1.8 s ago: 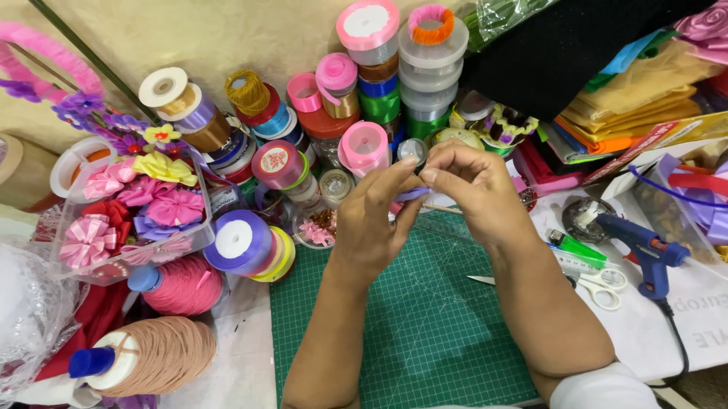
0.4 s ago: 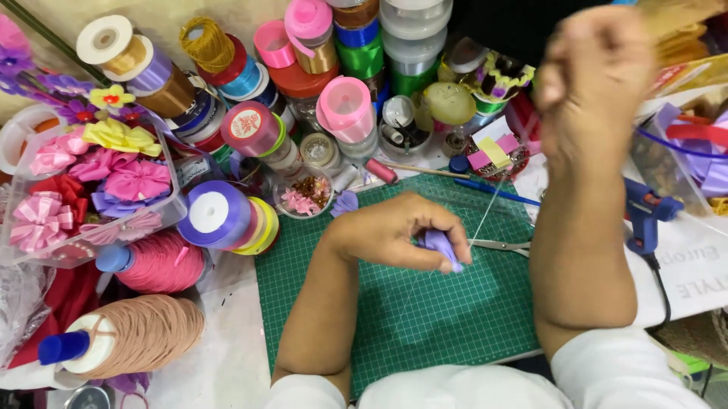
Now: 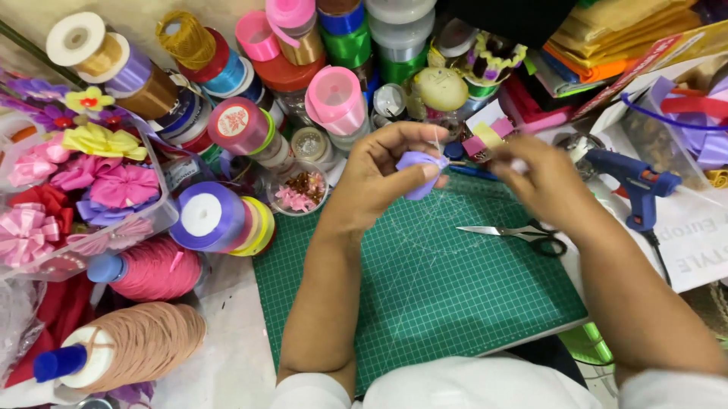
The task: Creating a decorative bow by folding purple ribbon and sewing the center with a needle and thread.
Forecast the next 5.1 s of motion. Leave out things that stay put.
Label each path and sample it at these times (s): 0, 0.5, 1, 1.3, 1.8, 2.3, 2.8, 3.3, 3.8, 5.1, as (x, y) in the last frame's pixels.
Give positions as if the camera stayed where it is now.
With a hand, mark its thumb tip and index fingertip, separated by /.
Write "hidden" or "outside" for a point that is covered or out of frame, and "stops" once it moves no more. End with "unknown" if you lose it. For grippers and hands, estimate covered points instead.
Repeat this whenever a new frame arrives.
folded purple ribbon bow half: (420, 173) (385, 157) (395, 199) (402, 202) (403, 206) (390, 202) (387, 203) (379, 212) (352, 208) (353, 207)
black-handled scissors: (518, 233) (521, 233) (493, 239) (481, 246) (481, 251) (495, 275) (489, 274) stops
sewing needle with white thread: (437, 140) (399, 119) (430, 179) (437, 188) (439, 193) (424, 185) (420, 187) (453, 139) (459, 70) (451, 44)
left hand: (438, 171)/(444, 134) (401, 153)/(402, 108) (411, 212)/(431, 176) (415, 221)/(438, 186) (416, 225)/(440, 193) (403, 216)/(423, 185) (399, 216)/(421, 186) (392, 231)/(417, 197) (368, 228)/(388, 188) (370, 227)/(389, 187)
right hand: (494, 169)/(496, 161) (553, 250)/(552, 230) (510, 274)/(522, 268) (496, 280)/(511, 271) (500, 275)/(515, 275) (526, 285)/(521, 267) (413, 221)/(405, 193) (438, 135)/(437, 130) (448, 66)/(449, 68) (447, 34)/(446, 41)

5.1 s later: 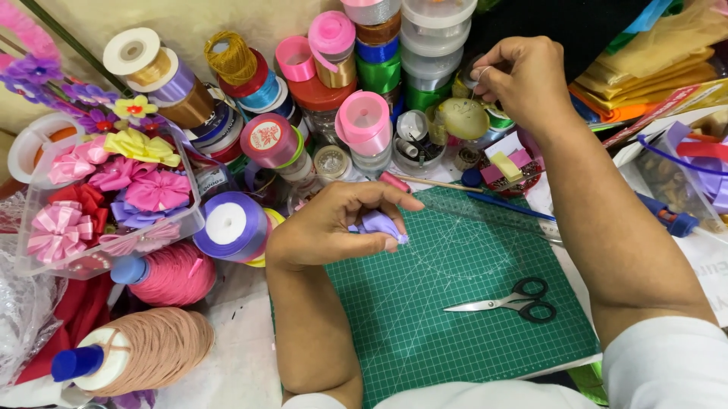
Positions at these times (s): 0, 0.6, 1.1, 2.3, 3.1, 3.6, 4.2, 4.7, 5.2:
folded purple ribbon bow half: (382, 226) (382, 226) (383, 226) (382, 225) (383, 216) (382, 216) (386, 192) (389, 220) (372, 234)
black-handled scissors: (506, 302) (506, 302) (506, 302) (506, 302) (506, 302) (506, 302) (500, 305) (511, 310) (481, 230)
sewing needle with white thread: (478, 78) (472, 79) (471, 92) hidden hidden hidden hidden hidden hidden
left hand: (398, 247)/(418, 209) (398, 247)/(418, 208) (399, 247)/(419, 209) (398, 246)/(419, 209) (400, 233)/(418, 190) (400, 236)/(418, 190) (406, 202)/(411, 157) (407, 220)/(407, 181) (377, 223)/(363, 189)
right hand: (474, 69)/(473, 75) (470, 74)/(469, 80) (474, 92)/(468, 90) (480, 95)/(469, 82) (486, 96)/(472, 87) (484, 98)/(473, 92) (524, 289)/(524, 282) (538, 315)/(535, 301) (481, 251)/(480, 243)

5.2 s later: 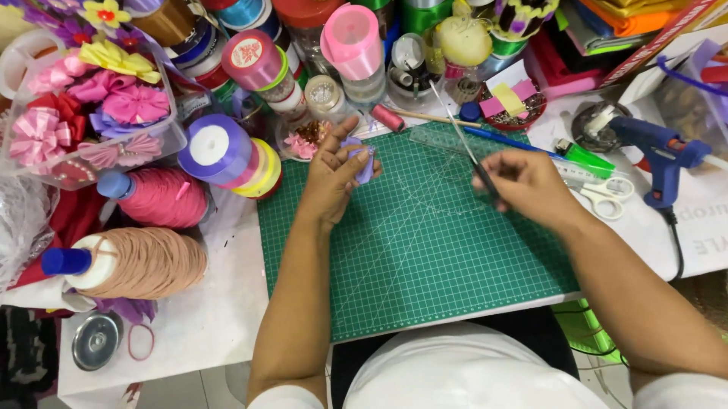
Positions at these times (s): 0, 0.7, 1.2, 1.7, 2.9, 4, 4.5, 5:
folded purple ribbon bow half: (363, 166) (371, 184) (376, 186) (371, 185) (363, 170) (320, 160) (311, 153) (343, 151)
folded purple ribbon bow half: (350, 143) (350, 143) (350, 143) (350, 143) (350, 143) (350, 143) (341, 149) (378, 133)
black-handled scissors: (470, 153) (397, 177) (401, 178) (405, 183) (401, 175) (425, 183) (424, 192) (424, 192)
left hand: (367, 153)/(355, 120) (379, 174)/(369, 133) (384, 184)/(363, 135) (381, 179)/(359, 136) (378, 169)/(326, 133) (328, 147)/(285, 130) (322, 152)/(286, 127) (357, 161)/(342, 139)
right hand: (475, 187)/(475, 179) (417, 219)/(420, 175) (415, 223)/(427, 190) (426, 213)/(438, 202) (416, 214)/(436, 201) (451, 197)/(449, 181) (360, 160)/(361, 140) (387, 148)/(383, 136)

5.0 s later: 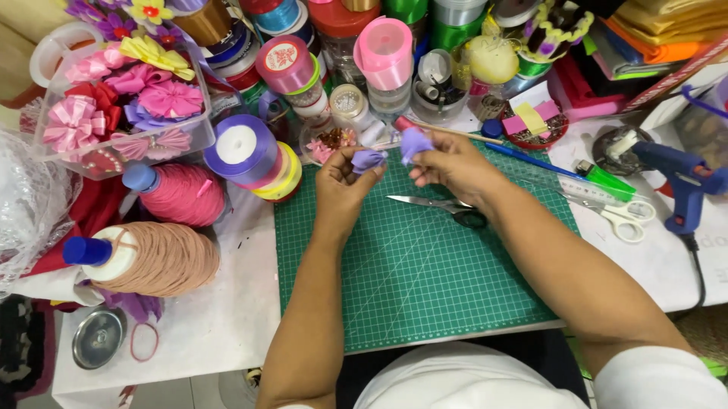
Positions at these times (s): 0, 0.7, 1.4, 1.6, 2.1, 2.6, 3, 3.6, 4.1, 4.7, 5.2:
folded purple ribbon bow half: (367, 160) (421, 163) (420, 172) (423, 171) (411, 173) (410, 174) stops
folded purple ribbon bow half: (414, 143) (466, 153) (466, 163) (470, 161) (468, 161) (462, 163) (459, 165) (456, 168) (459, 172) stops
left hand: (381, 171)/(367, 148) (430, 172)/(424, 147) (410, 178)/(416, 147) (408, 186)/(421, 151) (427, 178)/(415, 162) (428, 178)/(415, 161) (430, 178)/(412, 160) (426, 182)/(390, 154) (430, 184)/(392, 155) (418, 176)/(423, 165) (425, 183)/(412, 158)
right hand: (410, 159)/(407, 148) (441, 166)/(447, 163) (441, 174)/(444, 168) (443, 171)/(446, 164) (441, 176)/(443, 167) (440, 177)/(441, 167) (436, 179)/(436, 170) (438, 183)/(435, 169) (441, 181)/(438, 156) (441, 179)/(441, 156) (443, 175)/(443, 154)

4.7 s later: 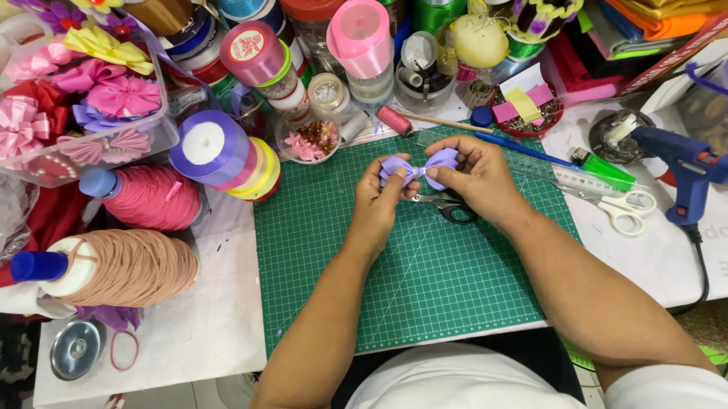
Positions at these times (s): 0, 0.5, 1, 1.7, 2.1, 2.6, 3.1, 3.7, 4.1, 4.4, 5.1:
folded purple ribbon bow half: (396, 172) (392, 172) (391, 188) (390, 212) stops
folded purple ribbon bow half: (440, 165) (442, 163) (431, 171) (371, 165) (368, 167) (378, 174) (380, 173) (393, 179) (388, 181) (387, 181) (392, 188)
black-handled scissors: (433, 200) (433, 200) (433, 200) (432, 197) (435, 189) (449, 166) (415, 176) (421, 179) stops
left hand: (401, 170)/(407, 157) (409, 177)/(395, 151) (424, 174)/(425, 159) (371, 152)/(369, 145) (372, 154)/(374, 148) (383, 162)/(388, 158) (389, 163)/(390, 155) (405, 174)/(405, 165) (401, 177)/(401, 166) (399, 176)/(400, 166) (402, 184)/(403, 176)
right hand: (425, 173)/(426, 147) (428, 168)/(427, 145) (418, 174)/(429, 157) (464, 209)/(464, 198) (465, 204)/(470, 196) (471, 185)/(473, 176) (430, 220)/(434, 182) (422, 228)/(442, 183) (421, 222)/(444, 194) (425, 215)/(447, 200) (423, 215)/(440, 191)

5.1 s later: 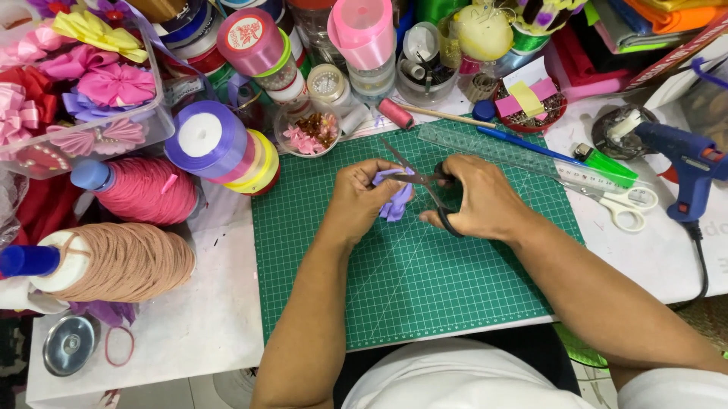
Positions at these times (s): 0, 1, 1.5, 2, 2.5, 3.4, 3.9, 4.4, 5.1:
folded purple ribbon bow half: (394, 184) (391, 191) (388, 195) (391, 197) (389, 200) (389, 206) (389, 204) (376, 167) (377, 173)
black-handled scissors: (422, 180) (420, 186) (422, 188) (420, 192) (421, 193) (419, 198) (422, 197) (435, 163) (421, 172)
left hand: (404, 180)/(405, 172) (413, 191)/(411, 180) (407, 193)/(403, 183) (407, 197)/(404, 187) (406, 203)/(405, 189) (409, 207)/(407, 192) (405, 206)/(405, 193) (387, 159)/(385, 151) (393, 163)/(388, 160)
right hand: (425, 212)/(442, 187) (428, 216)/(442, 192) (432, 211)/(452, 198) (429, 216)/(446, 197) (434, 214)/(454, 201) (430, 221)/(447, 202) (431, 216)/(451, 203) (436, 201)/(454, 188) (430, 197)/(457, 189)

